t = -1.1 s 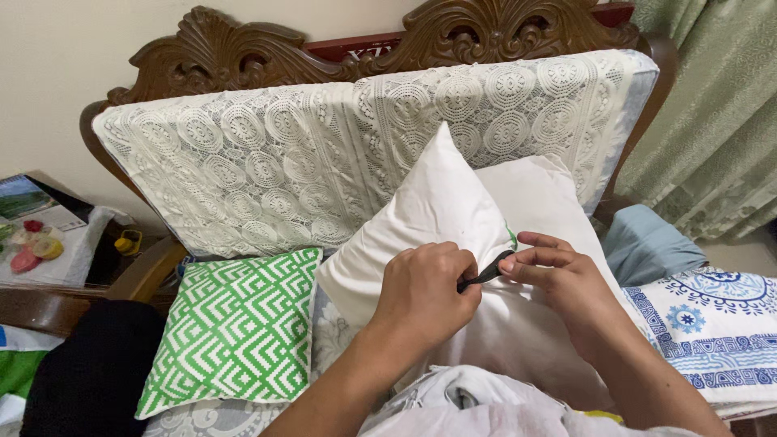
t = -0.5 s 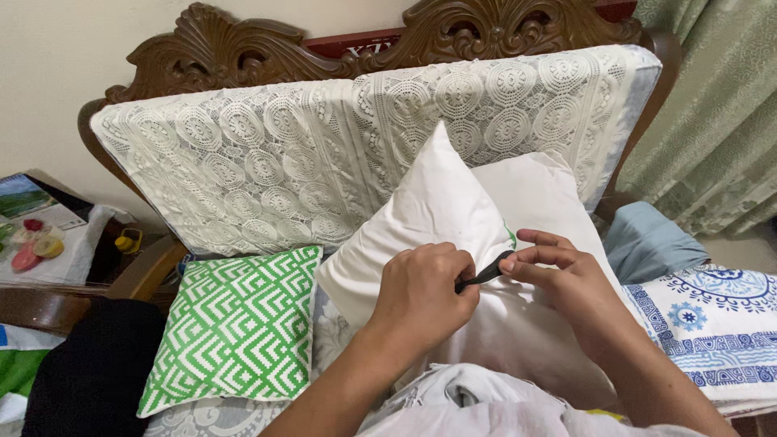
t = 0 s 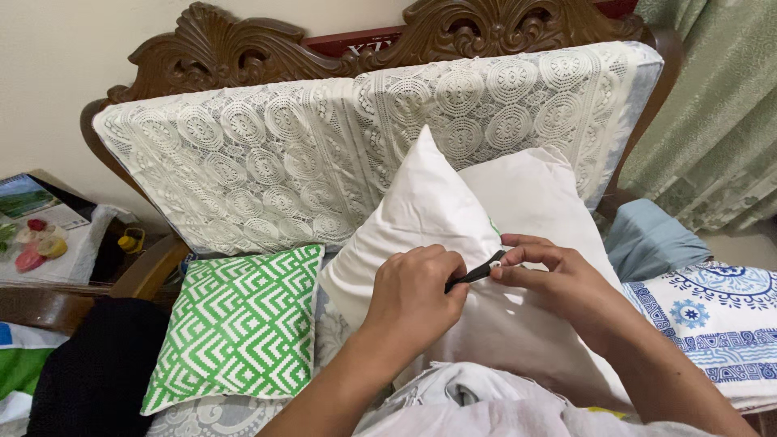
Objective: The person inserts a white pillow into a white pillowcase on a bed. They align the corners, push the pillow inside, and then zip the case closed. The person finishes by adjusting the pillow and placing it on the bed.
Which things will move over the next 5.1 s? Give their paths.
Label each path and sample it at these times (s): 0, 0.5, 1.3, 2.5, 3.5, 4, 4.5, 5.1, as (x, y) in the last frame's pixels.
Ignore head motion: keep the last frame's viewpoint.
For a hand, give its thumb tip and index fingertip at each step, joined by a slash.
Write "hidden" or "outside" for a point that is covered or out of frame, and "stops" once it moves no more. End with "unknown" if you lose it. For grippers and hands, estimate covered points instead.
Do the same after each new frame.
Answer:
left hand: (461, 285)/(456, 280) (487, 276)/(481, 272) (485, 286)/(481, 282) (471, 289)/(466, 284) (473, 290)/(476, 284) (474, 291)/(474, 287) (470, 293)/(472, 289) (465, 293)/(464, 289)
right hand: (499, 272)/(506, 284) (507, 268)/(503, 278) (514, 270)/(503, 277) (503, 282)/(501, 268) (492, 277)/(510, 277) (501, 276)/(514, 275) (505, 275)/(519, 273) (503, 279)/(500, 255)

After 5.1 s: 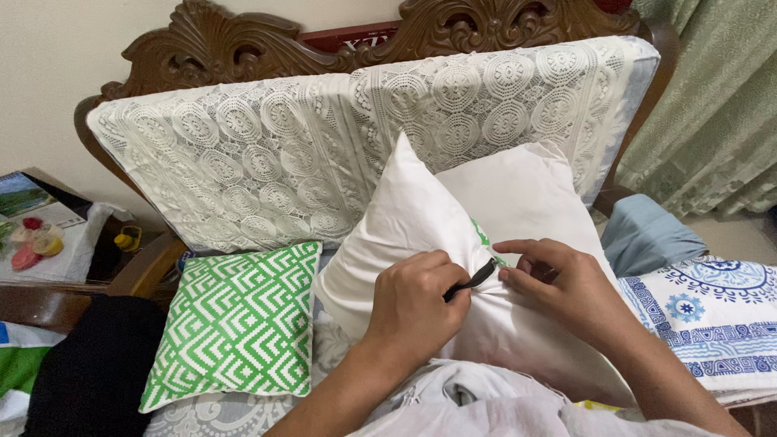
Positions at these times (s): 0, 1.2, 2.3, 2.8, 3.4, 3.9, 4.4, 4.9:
white cushion with black zipper: (461, 284) (460, 285) (458, 285) (447, 282) (438, 268) (408, 230) (374, 241) (299, 261)
left hand: (464, 290)/(463, 286) (461, 291)/(460, 287) (459, 287)/(455, 285) (458, 284)/(456, 281) (377, 262)/(353, 247) (276, 255)/(297, 263) (216, 250)/(275, 250) (131, 265)/(196, 249)
right hand: (502, 276)/(499, 252) (567, 244)/(562, 246) (491, 318)/(502, 250) (482, 316)/(487, 281) (488, 296)/(492, 268) (476, 270)/(479, 235) (445, 292)/(454, 242) (369, 279)/(390, 234)

